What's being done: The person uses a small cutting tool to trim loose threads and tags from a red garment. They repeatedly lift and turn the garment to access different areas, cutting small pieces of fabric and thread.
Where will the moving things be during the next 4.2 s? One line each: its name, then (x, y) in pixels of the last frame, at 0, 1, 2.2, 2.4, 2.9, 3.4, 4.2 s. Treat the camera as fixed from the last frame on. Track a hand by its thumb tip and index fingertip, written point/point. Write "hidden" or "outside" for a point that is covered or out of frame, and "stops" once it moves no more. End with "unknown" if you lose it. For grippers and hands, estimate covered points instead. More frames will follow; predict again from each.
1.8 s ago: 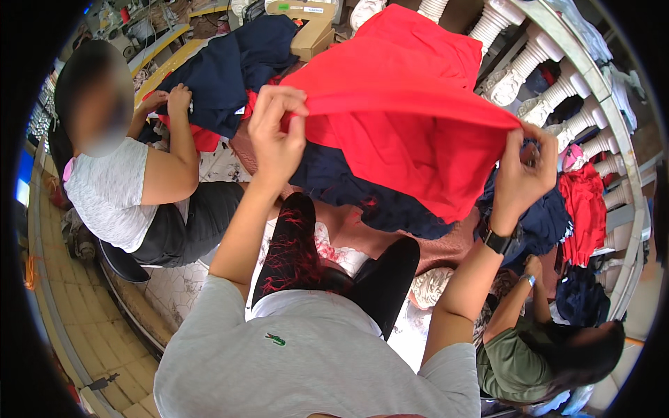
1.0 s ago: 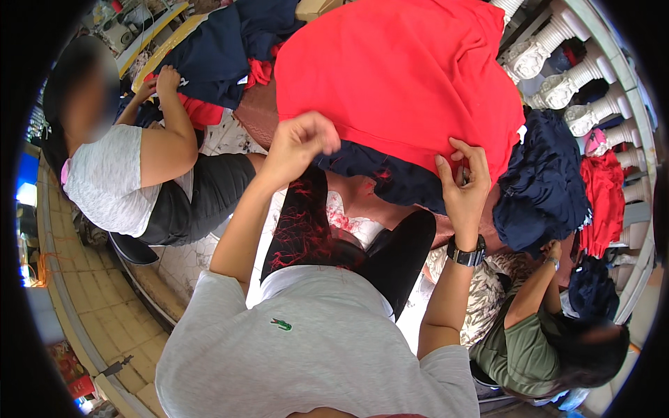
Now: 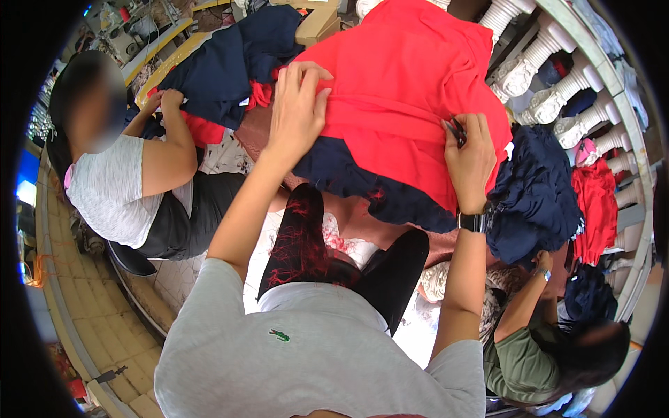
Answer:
small black thread snips: (458, 133) (522, 142) (401, 109) (422, 109) (426, 104) (408, 110) (458, 129)
left hand: (331, 92)/(329, 80) (298, 136)/(307, 124) (368, 95)/(371, 101) (369, 105)/(367, 110) (376, 114)/(371, 114) (368, 95)/(370, 101) (326, 164)/(326, 148)
right hand: (450, 127)/(459, 122) (514, 133)/(521, 123) (389, 110)/(395, 105) (401, 101)/(404, 97) (406, 95)/(405, 83) (394, 108)/(396, 102) (434, 130)/(443, 111)

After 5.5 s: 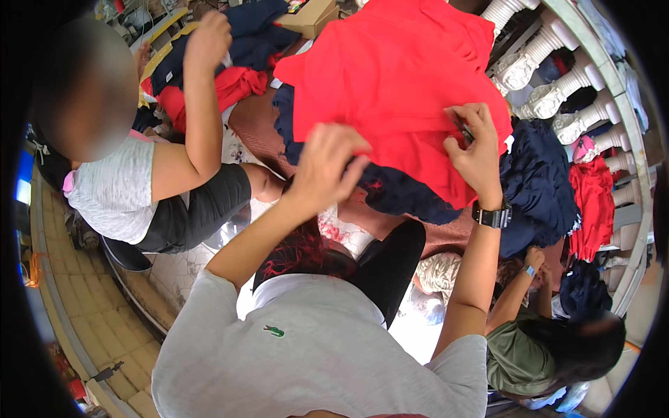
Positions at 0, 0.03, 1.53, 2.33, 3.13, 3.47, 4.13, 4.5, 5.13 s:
red T-shirt with small logo patch: (395, 104) (394, 100) (384, 95) (385, 104) (385, 106) (386, 106) (389, 102) (387, 103) (379, 101)
small black thread snips: (465, 132) (462, 128) (380, 87) (401, 80) (411, 95) (399, 80) (409, 77) (378, 84) (416, 80)
left hand: (359, 159)/(364, 148) (351, 151)/(356, 137) (340, 90)/(339, 86) (329, 109)/(327, 102) (350, 102)/(352, 94) (355, 94)/(361, 82) (338, 77)/(339, 75) (340, 76)/(337, 81) (305, 89)/(301, 87)
right hand: (454, 134)/(454, 112) (453, 132)/(453, 110) (363, 91)/(373, 80) (376, 80)/(386, 73) (389, 101)/(396, 87) (387, 82)/(389, 73) (382, 81)/(386, 74) (362, 86)/(364, 82) (388, 80)/(391, 79)

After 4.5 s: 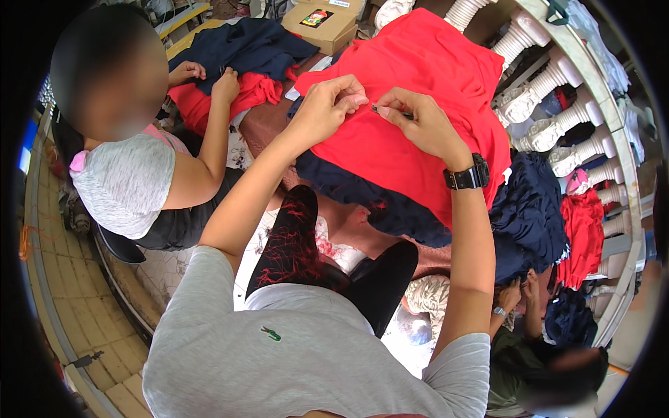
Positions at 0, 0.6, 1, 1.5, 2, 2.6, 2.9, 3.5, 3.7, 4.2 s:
red T-shirt with small logo patch: (402, 130) (397, 128) (398, 133) (392, 136) (402, 132) (394, 137) (403, 135) (414, 118) (413, 123) (387, 132)
small black thread snips: (397, 112) (433, 113) (387, 114) (431, 101) (499, 149) (491, 241) (458, 250) (511, 164) (518, 165) (446, 63)
left hand: (362, 98)/(359, 103) (331, 107)/(327, 105) (353, 96)/(353, 101) (317, 116)/(305, 112) (325, 148)/(321, 125) (244, 139)/(244, 133) (258, 127)/(259, 120) (279, 56)/(290, 53) (267, 57)/(274, 59) (300, 128)/(282, 123)
right hand: (383, 111)/(384, 107) (408, 109)/(410, 108) (369, 114)/(375, 110) (401, 97)/(411, 87) (474, 141)/(489, 133) (470, 230)/(477, 227) (451, 242)/(468, 222) (516, 141)/(515, 146) (520, 150)/(516, 154) (425, 69)/(425, 69)

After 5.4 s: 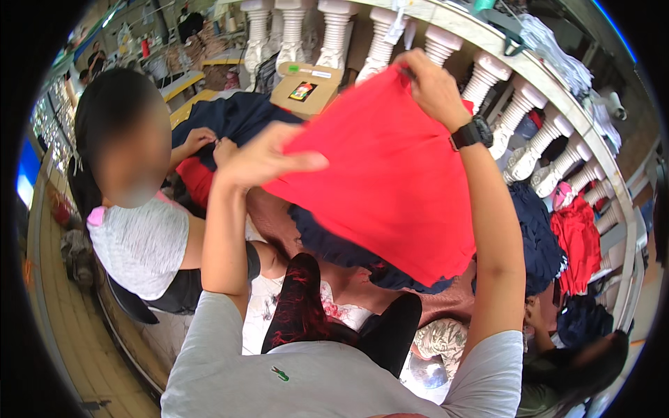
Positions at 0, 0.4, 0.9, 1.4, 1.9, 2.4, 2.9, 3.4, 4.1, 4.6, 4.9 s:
red T-shirt with small logo patch: (387, 172) (391, 123) (412, 186) (397, 181) (403, 143) (423, 143) (404, 197) (403, 205) (385, 204) stops
small black thread snips: (410, 75) (483, 101) (542, 134) (488, 182) (536, 132) (617, 146) (498, 199) (465, 264) (488, 236) (470, 252) (472, 249)
left hand: (315, 160)/(321, 138) (320, 113)/(333, 105) (307, 67)/(321, 68) (299, 77)/(308, 77) (252, 9)/(259, 2) unknown
right hand: (412, 74)/(400, 64) (550, 9)/(544, 15) (533, 99)/(534, 109) (480, 162)/(487, 172) (521, 124)/(529, 137) (611, 108)/(607, 103) (484, 197)/(483, 193) (451, 256)/(455, 247) (477, 225)/(472, 222) (455, 243)/(457, 242) (449, 243)/(460, 236)

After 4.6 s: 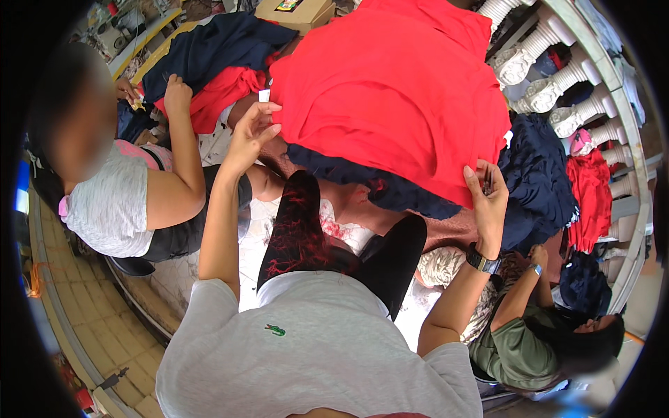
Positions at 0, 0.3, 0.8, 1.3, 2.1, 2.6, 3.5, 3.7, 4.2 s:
red T-shirt with small logo patch: (389, 110) (385, 107) (377, 56) (384, 80) (432, 32) outside (461, 25) stops
red T-shirt with black label: hidden hidden (387, 127) (387, 127) (387, 127) (387, 127) (400, 101) (407, 93) (406, 96)
small black thread snips: (487, 181) (490, 177) (511, 131) (532, 119) (623, 119) (565, 33) (503, 164) (468, 168) (452, 188)
left hand: (278, 126)/(277, 106) (268, 120)/(284, 91) (268, 63)/(273, 57) (276, 51)/(281, 55) outside outside (427, 141)/(413, 109) (438, 149)/(430, 121) (440, 165)/(446, 142)
right hand: (471, 167)/(472, 167) (464, 166)/(478, 160) (493, 116)/(496, 119) (511, 99)/(506, 109) (589, 82)/(589, 74) (545, 22)/(549, 24) (490, 140)/(492, 143) (454, 151)/(465, 140) (425, 175)/(437, 158)

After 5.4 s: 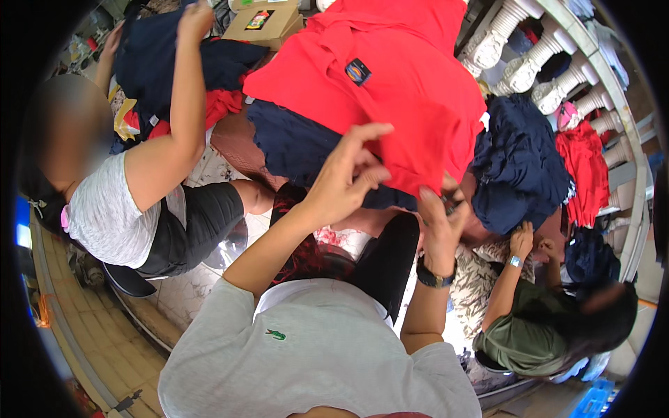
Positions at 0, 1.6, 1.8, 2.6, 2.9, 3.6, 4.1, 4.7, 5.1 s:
red T-shirt with black label: (376, 99) (384, 95) (384, 97) (379, 94) (375, 94) (377, 87) stops
small black thread snips: (450, 202) (489, 124) (507, 148) (474, 125) (494, 119) (429, 102) (445, 88) (415, 126) (411, 123)
left hand: (383, 170)/(383, 132) (280, 89)/(297, 73) (315, 87)/(313, 72) (296, 84)/(293, 78) (315, 92)/(313, 85) (390, 95)/(394, 77) (401, 91)/(402, 79) (397, 77)/(395, 80) (398, 85)/(398, 87)
right hand: (426, 190)/(431, 179) (471, 128)/(479, 107) (482, 123)/(488, 117) (459, 110)/(464, 107) (482, 101)/(486, 102) (412, 93)/(418, 89) (424, 79)/(424, 78) (432, 92)/(401, 112) (418, 93)/(402, 113)

